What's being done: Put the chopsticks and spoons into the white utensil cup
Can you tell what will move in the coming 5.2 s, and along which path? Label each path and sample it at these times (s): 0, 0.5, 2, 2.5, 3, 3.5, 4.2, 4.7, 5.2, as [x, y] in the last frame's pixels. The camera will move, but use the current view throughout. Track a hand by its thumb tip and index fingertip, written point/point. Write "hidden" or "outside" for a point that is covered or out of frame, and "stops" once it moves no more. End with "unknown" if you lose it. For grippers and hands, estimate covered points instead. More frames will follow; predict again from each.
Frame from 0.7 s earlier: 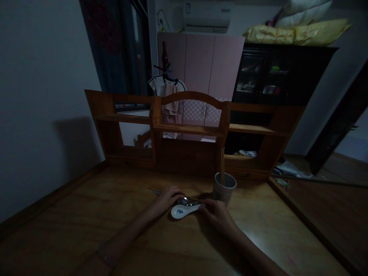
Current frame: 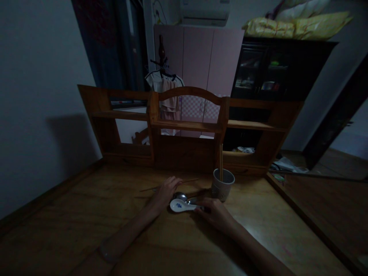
light wooden chopsticks: [177, 186] [179, 181] [183, 188] [183, 188] [184, 189] [186, 189] [186, 189] [186, 190] [186, 186]
left hand: [179, 184]/[184, 184] [179, 182]/[184, 183] [182, 188]/[184, 190] stops
right hand: [198, 209]/[192, 204] [203, 199]/[199, 198] [209, 203]/[201, 198] [206, 202]/[203, 202] [205, 206]/[202, 204] [207, 214]/[201, 205] [209, 208]/[203, 206] [206, 213]/[207, 211] [203, 205]/[199, 204]

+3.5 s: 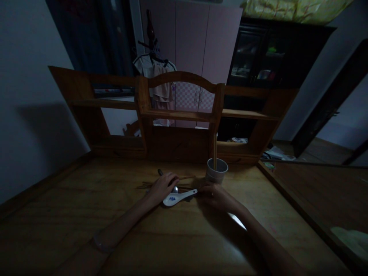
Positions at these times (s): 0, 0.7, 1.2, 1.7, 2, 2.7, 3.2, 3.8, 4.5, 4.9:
light wooden chopsticks: [180, 179] [180, 179] [180, 180] [180, 176] [181, 177] [183, 181] [186, 181] [191, 181] [189, 180] [199, 174]
white ceramic spoon: [178, 198] [179, 199] [180, 200] [177, 200] [165, 201] stops
metal spoon: [174, 188] [175, 188] [175, 189] [175, 188] [175, 189] [176, 185] [161, 172] [159, 182] stops
left hand: [178, 180]/[180, 180] [179, 180]/[180, 181] [179, 180]/[180, 181] [179, 178]/[180, 178] [180, 178]/[182, 177] [179, 178]/[181, 178] [182, 183]/[185, 181] [183, 189]/[191, 182] [182, 185]/[187, 181] [184, 184]/[190, 179]
right hand: [201, 201]/[195, 194] [202, 196]/[197, 194] [199, 200]/[201, 199] [197, 193]/[193, 192] [199, 193]/[197, 194] [199, 186]/[197, 183] [201, 187]/[197, 180] [198, 192]/[196, 178] [205, 183]/[202, 178] [217, 168]/[213, 163]

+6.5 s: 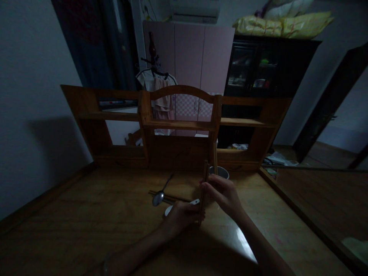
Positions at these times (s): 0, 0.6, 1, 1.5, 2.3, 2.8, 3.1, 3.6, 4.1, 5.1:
light wooden chopsticks: [204, 193] [200, 190] [200, 190] [202, 186] [226, 156] [224, 162] stops
left hand: [203, 217]/[205, 215] [203, 217]/[203, 212] [202, 218]/[203, 213] [203, 218]/[205, 214] [207, 227]/[210, 218] [204, 219]/[211, 220] [204, 219]/[211, 221] [203, 218]/[210, 221] [201, 217]/[209, 221] [201, 216]/[208, 217]
right hand: [204, 185]/[202, 186] [200, 193]/[196, 185] [199, 193]/[200, 188] [202, 188]/[205, 192] [227, 153]/[228, 156] [221, 159]/[222, 160] [222, 159]/[222, 160] [218, 164]/[221, 165] stops

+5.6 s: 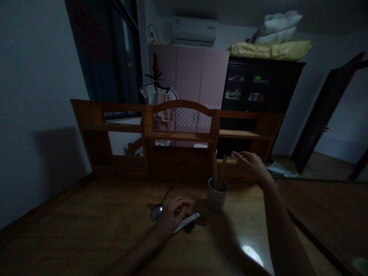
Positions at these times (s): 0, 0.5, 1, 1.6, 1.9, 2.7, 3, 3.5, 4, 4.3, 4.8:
dark brown chopsticks: [187, 217] [178, 214] [178, 214] [183, 196] [184, 194] [185, 187] [186, 189] [186, 190] [187, 190] stops
left hand: [188, 207]/[192, 208] [183, 217]/[186, 209] [183, 215]/[181, 214] [180, 200]/[184, 199] [181, 200]/[185, 196] [182, 201]/[186, 195] [186, 205]/[190, 200] [187, 208]/[189, 207] [187, 208]/[188, 212] [189, 211]/[189, 215] [189, 211]/[190, 215]
right hand: [234, 154]/[236, 159] [225, 150]/[227, 157] [230, 148]/[232, 158] [195, 195]/[194, 187] [192, 197]/[186, 196] [191, 177]/[190, 173] [188, 175]/[189, 172] [189, 172]/[189, 172] [188, 174]/[194, 175] [187, 176]/[193, 176] [191, 169]/[197, 173]

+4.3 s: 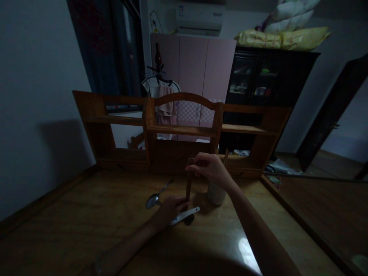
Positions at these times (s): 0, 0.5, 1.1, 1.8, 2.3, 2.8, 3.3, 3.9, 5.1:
left hand: [189, 203]/[189, 207] [189, 204]/[190, 207] [190, 204]/[188, 209] [187, 198]/[189, 194] [189, 202]/[195, 202] [190, 202]/[194, 203] [189, 203]/[193, 204] [188, 202]/[190, 206] [188, 203]/[186, 203]
right hand: [188, 169]/[194, 169] [192, 163]/[198, 167] [193, 164]/[198, 168] [195, 165]/[197, 169] [194, 166]/[196, 169] [195, 165]/[195, 167] [193, 167]/[199, 170] [195, 165]/[191, 164] [195, 165]/[192, 160]

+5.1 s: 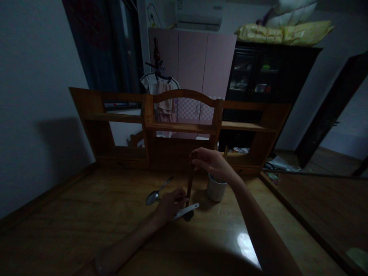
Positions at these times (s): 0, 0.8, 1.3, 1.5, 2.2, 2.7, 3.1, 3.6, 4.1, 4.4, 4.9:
dark brown chopsticks: [190, 180] [190, 180] [190, 180] [190, 180] [189, 180] [244, 144] [240, 160] [231, 169] stops
right hand: [194, 163]/[192, 157] [193, 163]/[189, 156] [193, 164]/[187, 150] [192, 165]/[187, 151] [188, 167]/[191, 168] [254, 135]/[252, 136] [255, 145]/[254, 148] [236, 156]/[237, 157] [233, 159]/[236, 160] [234, 160]/[235, 161] [234, 161]/[235, 164]

